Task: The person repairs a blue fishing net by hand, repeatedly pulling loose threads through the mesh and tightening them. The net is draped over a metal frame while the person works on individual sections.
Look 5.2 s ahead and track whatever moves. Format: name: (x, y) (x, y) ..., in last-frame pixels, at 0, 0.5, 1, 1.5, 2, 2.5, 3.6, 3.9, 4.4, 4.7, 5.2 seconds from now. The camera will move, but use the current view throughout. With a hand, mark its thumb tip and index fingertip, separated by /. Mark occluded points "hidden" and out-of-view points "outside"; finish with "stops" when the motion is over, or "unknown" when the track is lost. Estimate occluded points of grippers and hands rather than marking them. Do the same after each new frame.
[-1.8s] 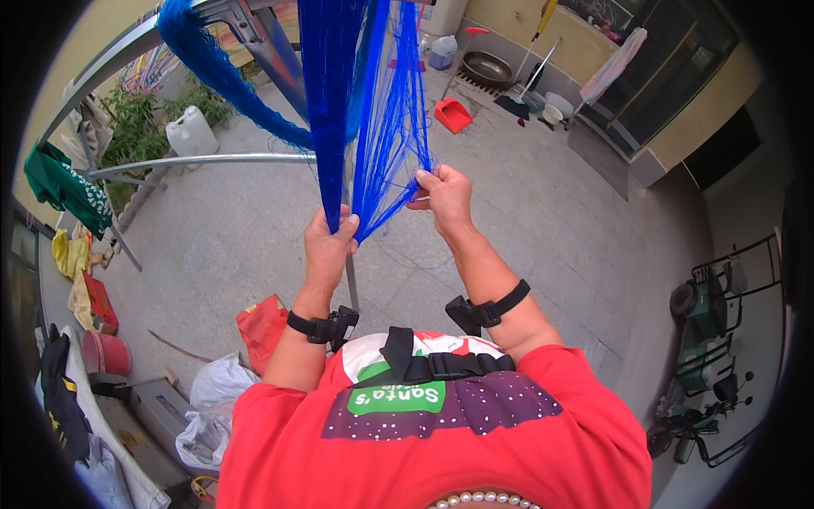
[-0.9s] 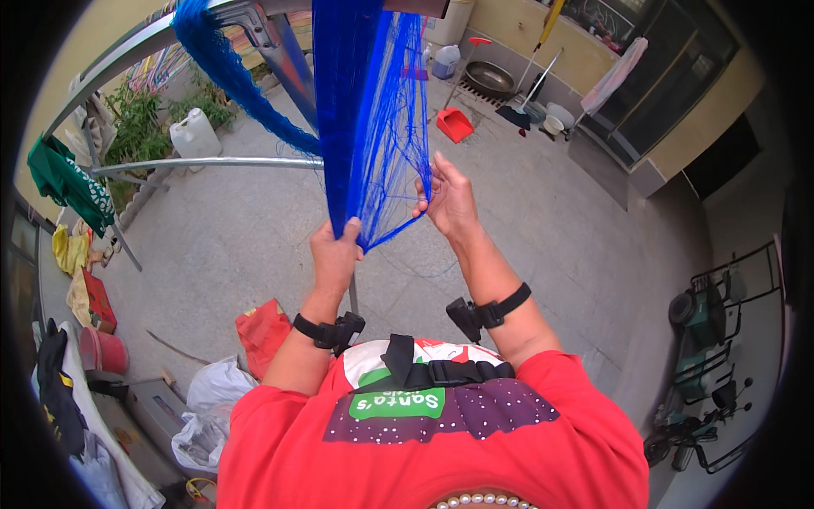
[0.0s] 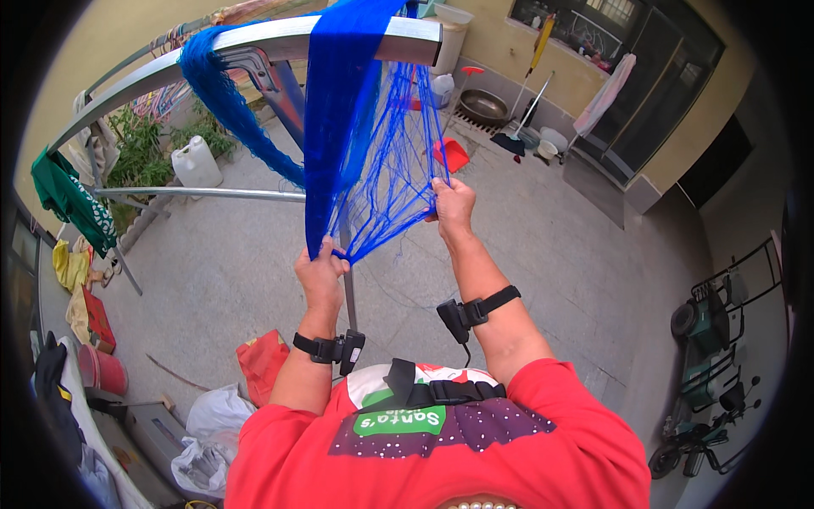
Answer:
royal blue fishing net bundle: (333, 134) (337, 146) (347, 153) (347, 158) (337, 176) (322, 180) (290, 192) (302, 196) (313, 200) (334, 209) (343, 154)
left hand: (327, 236)/(333, 247) (341, 248)/(346, 260) (371, 268)/(367, 264) (367, 267)/(363, 266) (355, 261)/(354, 262) (353, 261)/(351, 257) (356, 287)/(364, 286) (352, 293)/(358, 278) (354, 298)/(361, 285) (368, 302)/(377, 294) (375, 309)/(385, 302)
right hand: (435, 177)/(430, 184) (437, 176)/(431, 183) (439, 170)/(437, 172) (434, 187)/(430, 196) (403, 237)/(404, 242) (424, 274)/(417, 273) (438, 365)/(429, 364) (438, 373)/(428, 370) (457, 372)/(448, 370) (452, 329)/(439, 300) (387, 234)/(373, 239)

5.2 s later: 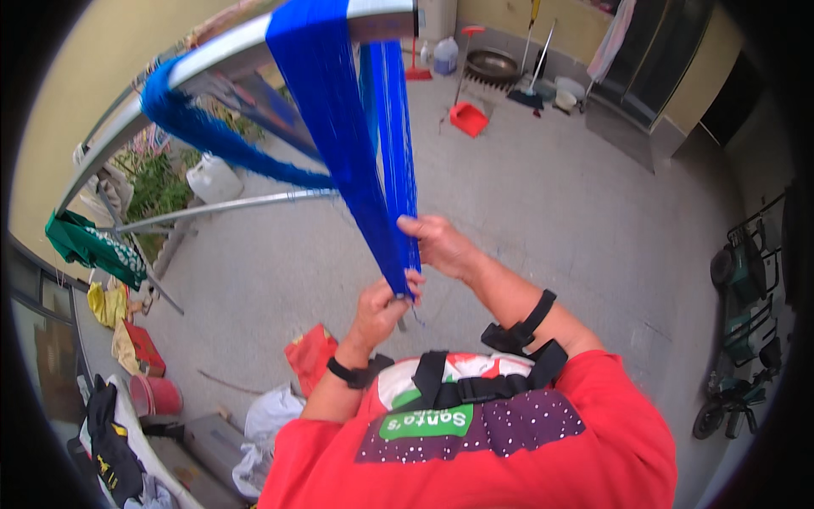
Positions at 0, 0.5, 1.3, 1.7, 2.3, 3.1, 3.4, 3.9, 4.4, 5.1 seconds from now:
royal blue fishing net bundle: (343, 146) (335, 111) (291, 97) (307, 150) (318, 160) (329, 165) (320, 168) (309, 170) (293, 166) (306, 161)
left hand: (405, 300)/(414, 292) (397, 301)/(413, 285) (270, 197)/(318, 209) (335, 293)/(364, 301) (345, 282)/(374, 297) (348, 272)/(382, 292) (345, 271)/(379, 292) (340, 271)/(375, 291) (326, 269)/(360, 290) (340, 272)/(375, 291)
right hand: (405, 221)/(392, 228) (387, 221)/(381, 229) (385, 204)/(379, 213) (364, 147)/(359, 157) (390, 179)/(383, 188) (393, 203)/(396, 211) (426, 221)/(430, 229) (473, 233)/(471, 241) (536, 204)/(535, 213) (454, 222)/(457, 235)

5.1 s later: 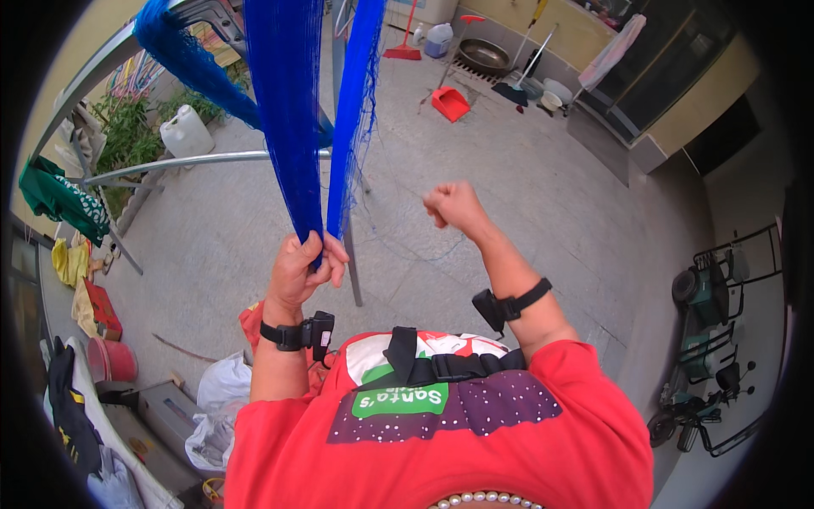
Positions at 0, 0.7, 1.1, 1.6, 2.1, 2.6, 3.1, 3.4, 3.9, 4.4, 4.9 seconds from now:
royal blue fishing net bundle: (290, 115) (313, 120) (297, 119) (299, 113) (324, 110) (305, 113) (295, 121) (295, 106) (297, 99) (306, 97) (286, 98)
left hand: (311, 232)/(344, 256) (317, 232)/(349, 257) (307, 230)/(340, 254) (312, 231)/(343, 257) (319, 233)/(350, 258) (315, 234)/(345, 258) (307, 240)/(340, 262) (309, 245)/(342, 266) (313, 245)/(346, 267) (310, 248)/(342, 268) (301, 246)/(331, 268)
right hand: (429, 197)/(430, 211) (391, 145)/(391, 147) (412, 197)/(413, 202) (430, 176)/(434, 175) (377, 141)/(371, 124) (397, 240)/(391, 232) (424, 260)/(414, 253) (399, 254)/(388, 245) (435, 123)/(428, 118) (409, 83)/(402, 88) (465, 103)/(457, 106)

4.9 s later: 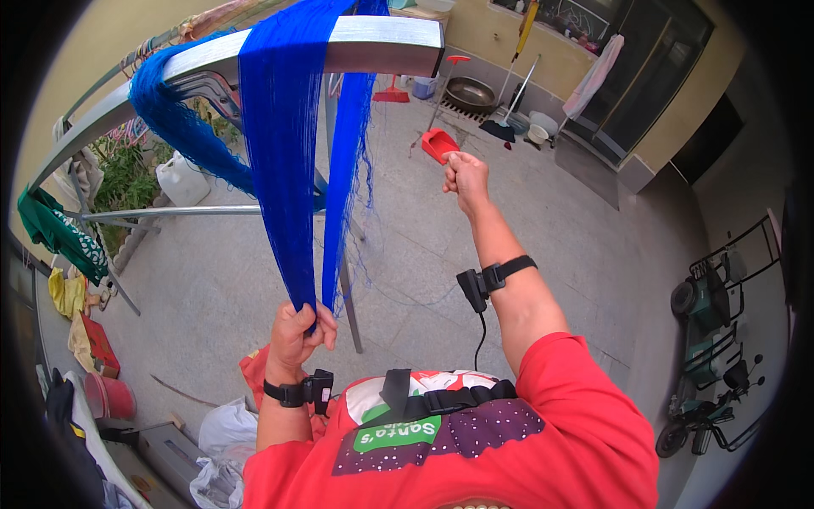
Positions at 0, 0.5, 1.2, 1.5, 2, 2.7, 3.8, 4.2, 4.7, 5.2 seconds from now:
royal blue fishing net bundle: (282, 159) (273, 147) (279, 151) (284, 151) (289, 149) (296, 152) (291, 158) (295, 159) (320, 160) (313, 161)
left hand: (304, 304)/(333, 324) (304, 305)/(332, 323) (310, 304)/(339, 321) (310, 302)/(339, 320) (304, 302)/(333, 320) (343, 299)/(335, 273) (346, 311)/(354, 308) (353, 311)/(361, 308) stops
right hand: (452, 155)/(443, 158) (443, 206)/(434, 205) (365, 126)/(361, 134) (394, 126)/(389, 139) (413, 140)/(414, 144) (436, 145)/(436, 150) (469, 274)/(468, 281) (408, 192)/(410, 205) (398, 146)/(397, 152) (459, 169)/(450, 168)

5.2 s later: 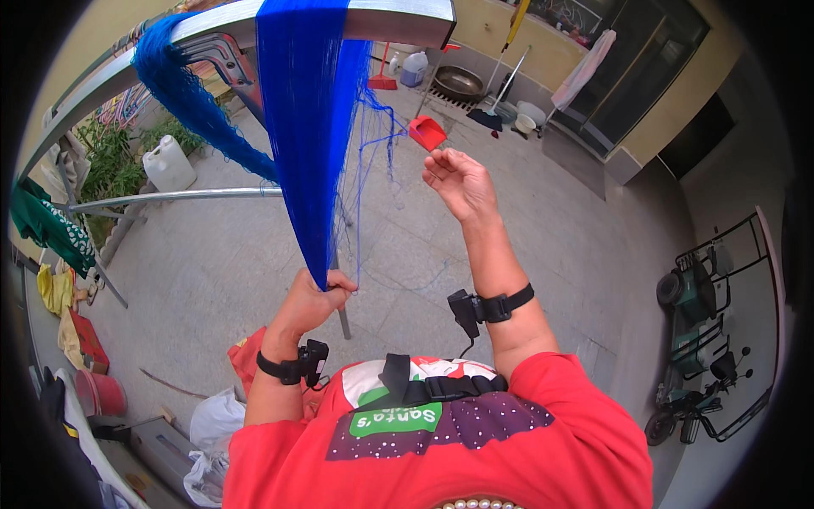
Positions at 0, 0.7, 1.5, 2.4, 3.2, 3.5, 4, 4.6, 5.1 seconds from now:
royal blue fishing net bundle: (308, 140) (318, 142) (306, 138) (327, 131) (306, 131) (280, 122) (234, 119) (216, 126) (197, 132)
left hand: (345, 292)/(354, 290) (352, 293)/(360, 292) (344, 298)/(354, 294) (360, 300)/(369, 295) (347, 276)/(350, 251) (356, 287)/(368, 281) (363, 299)/(366, 292) (369, 296)/(368, 288) (341, 278)/(336, 266)
right hand: (453, 150)/(444, 150) (375, 131)/(370, 144) (474, 202)/(468, 207) (377, 81)/(378, 85) (437, 96)/(438, 102) (442, 96)/(440, 99) (398, 104)/(398, 106) (365, 51)/(370, 54) (408, 56)/(404, 66)

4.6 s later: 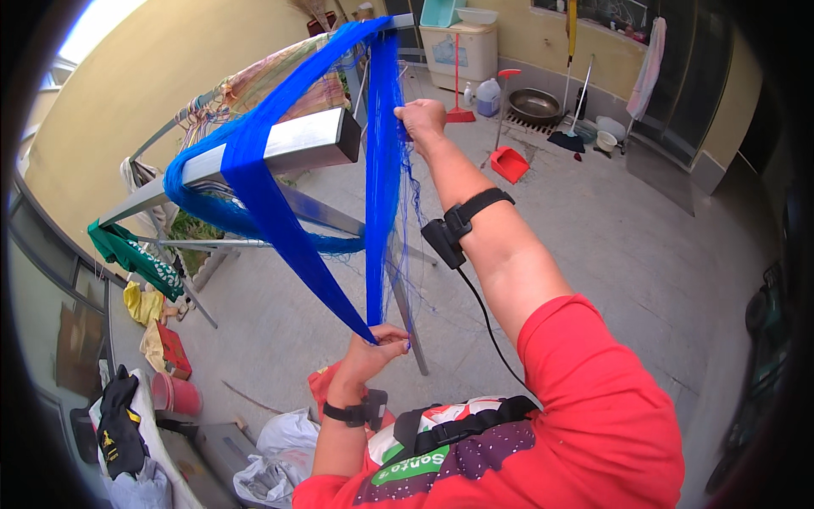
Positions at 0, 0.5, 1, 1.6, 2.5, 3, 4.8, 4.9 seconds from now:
royal blue fishing net bundle: (265, 204) (250, 209) (246, 212) (291, 189) (404, 182) (290, 196) (265, 222) (263, 223)
left hand: (407, 346)/(408, 339) (381, 329)/(380, 318) (387, 324)/(389, 310) (392, 318)/(400, 309) (416, 313)/(418, 309) (420, 339)/(423, 338) (386, 344)/(389, 334) (380, 343)/(383, 332)
right hand: (395, 110)/(400, 112) (438, 106)/(436, 117) (388, 128)/(395, 131) (451, 114)/(448, 120) (462, 149)/(462, 159) (445, 162)/(442, 162) (460, 159)/(460, 165) (462, 158)/(462, 164)

